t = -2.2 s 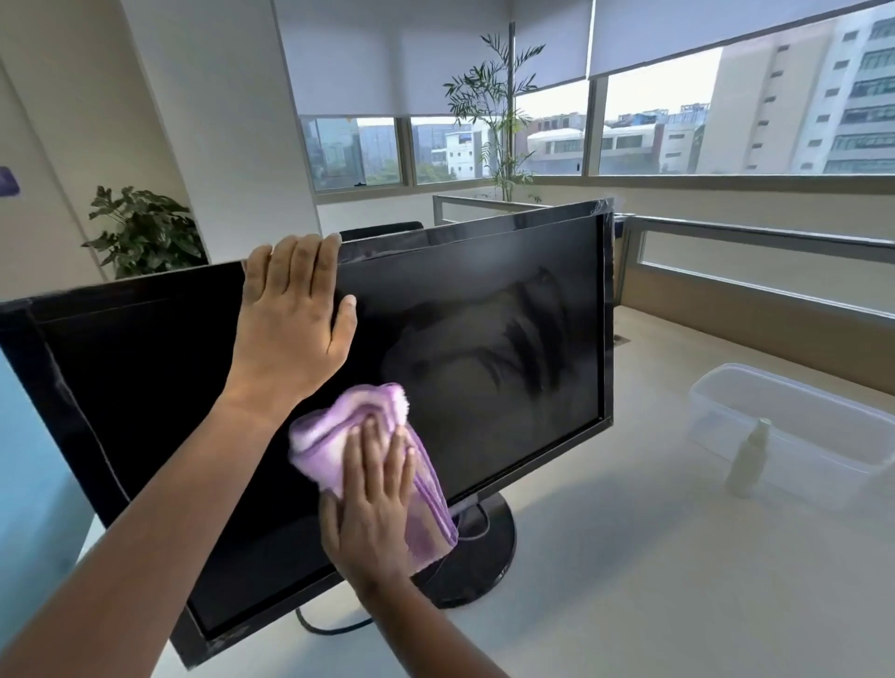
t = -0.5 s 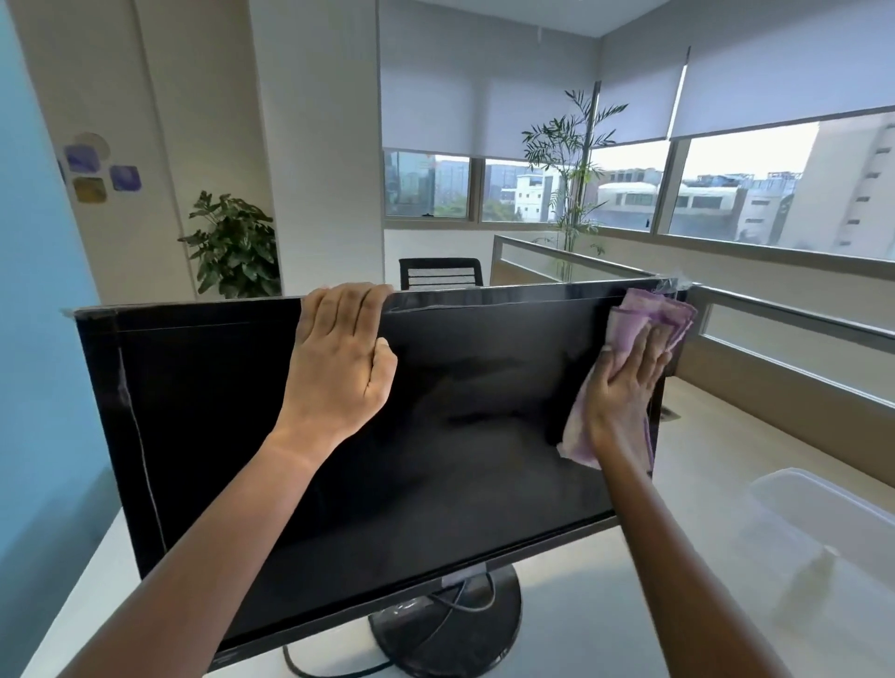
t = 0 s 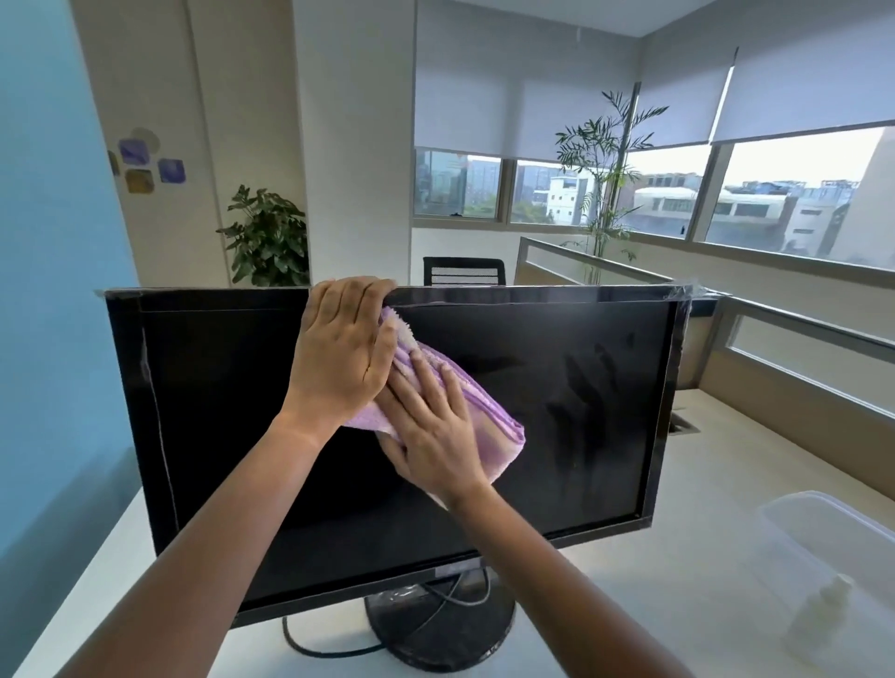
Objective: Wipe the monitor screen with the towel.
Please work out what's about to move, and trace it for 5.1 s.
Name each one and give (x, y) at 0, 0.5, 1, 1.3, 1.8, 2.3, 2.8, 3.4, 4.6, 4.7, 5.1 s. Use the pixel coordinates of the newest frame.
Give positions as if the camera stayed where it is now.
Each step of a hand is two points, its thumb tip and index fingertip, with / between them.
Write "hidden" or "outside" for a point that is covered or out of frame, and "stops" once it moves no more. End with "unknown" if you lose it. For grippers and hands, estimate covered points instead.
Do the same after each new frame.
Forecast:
purple patterned towel: (445, 412) (630, 392) (436, 481) (494, 518) (409, 584) (365, 595) (535, 567) (660, 551) (592, 634) (573, 635) (554, 660)
left hand: (388, 314)/(380, 291) (395, 311)/(380, 293) (382, 320)/(374, 285) (241, 453)/(207, 393) (174, 557)/(153, 519) (215, 610)/(173, 563) (391, 670)/(399, 609) (439, 666)/(436, 612) (568, 565)/(570, 568) (554, 571)/(548, 563) (540, 530)/(571, 523)
right hand: (379, 421)/(378, 366) (606, 371)/(647, 348) (402, 519)/(369, 477) (477, 569)/(434, 539) (378, 651)/(340, 601) outside/(291, 628) (513, 611)/(484, 565) (653, 586)/(624, 541) (606, 587)/(573, 553) (593, 582)/(569, 548) (548, 557)/(508, 555)

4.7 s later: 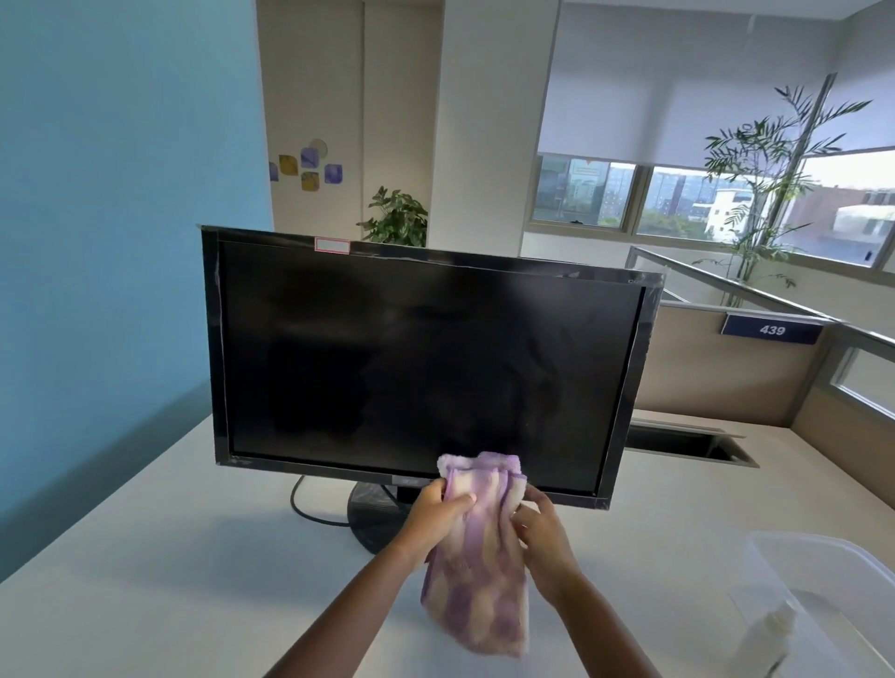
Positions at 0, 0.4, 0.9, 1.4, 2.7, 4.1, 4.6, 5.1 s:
purple patterned towel: (478, 552) (436, 544) (424, 507) (407, 533) (450, 481) (455, 609) (460, 514) (422, 393)
left hand: (472, 495)/(473, 490) (453, 447)/(481, 450) (433, 478)/(426, 496) (404, 504)/(399, 506) (378, 416)/(385, 414) (390, 562)/(384, 531) (474, 478)/(463, 433) (381, 318)/(407, 324)
right hand: (513, 521)/(506, 493) (456, 470)/(434, 467) (473, 463)/(446, 457) (447, 483)/(474, 499) (525, 440)/(521, 439) (511, 569)/(529, 591) (500, 432)/(480, 436) (431, 362)/(446, 320)

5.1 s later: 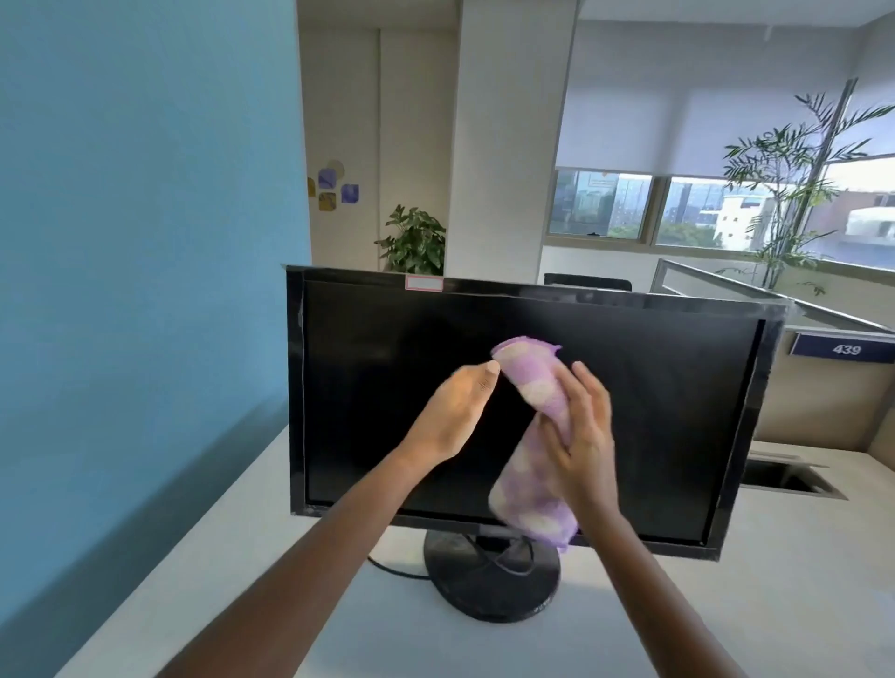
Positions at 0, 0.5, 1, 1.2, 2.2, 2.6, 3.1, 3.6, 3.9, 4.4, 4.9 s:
purple patterned towel: (534, 445) (565, 389) (389, 384) (425, 378) (635, 376) (687, 427) (494, 404) (377, 474) (409, 509) (543, 546) (716, 595)
left hand: (493, 365)/(513, 369) (371, 271)/(369, 264) (341, 264)/(374, 266) (350, 267)/(378, 271) (490, 304)/(486, 285) (478, 305)/(476, 274) (337, 346)/(319, 302) (304, 418)/(304, 388) (330, 473)/(320, 437) (423, 519)/(410, 481) (525, 540)/(503, 526)
right hand: (542, 410)/(557, 364) (547, 367)/(598, 345) (334, 358)/(349, 342) (393, 368)/(404, 333) (602, 374)/(619, 336) (662, 404)/(712, 393) (456, 389)/(489, 370) (333, 477)/(320, 441) (362, 528)/(339, 501) (527, 553)/(504, 529) (713, 613)/(689, 565)

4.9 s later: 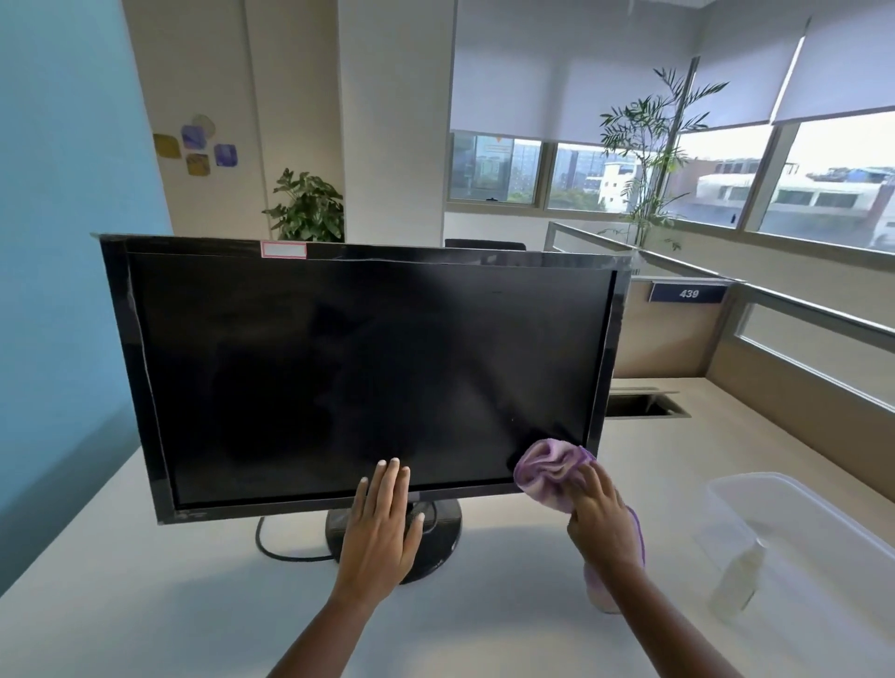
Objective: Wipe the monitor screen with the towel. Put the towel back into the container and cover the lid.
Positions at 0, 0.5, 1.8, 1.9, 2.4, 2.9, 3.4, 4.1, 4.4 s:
purple patterned towel: (585, 514) (552, 555) (507, 521) (499, 524) (589, 512) (788, 531) outside (852, 558) (844, 559)
left hand: (414, 501)/(396, 490) (506, 483)/(495, 467) (477, 410)/(499, 433) (486, 410)/(508, 427) (555, 417)/(547, 410) (748, 423)/(729, 414) (807, 394)/(792, 389) (774, 470)/(762, 467) (761, 482)/(759, 474)
right hand: (583, 529)/(564, 493) (526, 515)/(526, 474) (535, 409)/(535, 409) (537, 415)/(534, 418) (588, 463)/(587, 466) (737, 501)/(732, 494) outside (863, 596)/(847, 584) (820, 553)/(806, 518)

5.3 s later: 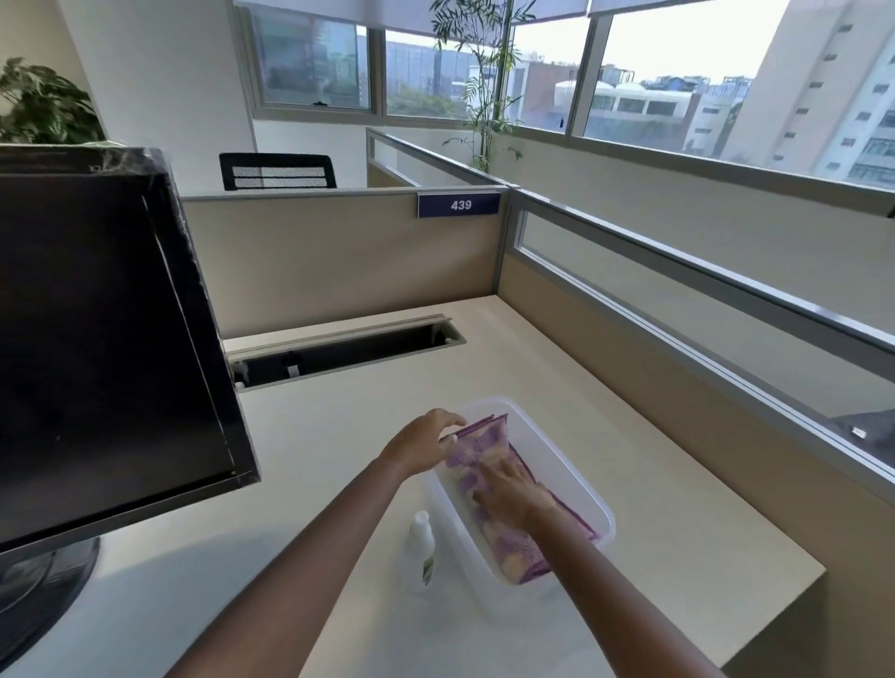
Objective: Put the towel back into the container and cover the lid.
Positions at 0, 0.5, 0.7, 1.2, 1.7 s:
purple patterned towel: (515, 500) (510, 527) stops
small white spray bottle: (420, 552) (420, 552) (419, 560) (424, 459) (461, 396)
left hand: (451, 434)/(464, 422) (413, 459)/(416, 417) (394, 475)/(404, 446) (438, 463)/(445, 467) (468, 439)/(458, 423)
right hand: (473, 488)/(477, 457) (422, 505)/(424, 478) (406, 528)/(411, 506) (438, 419)/(438, 419) (441, 396)/(462, 375)

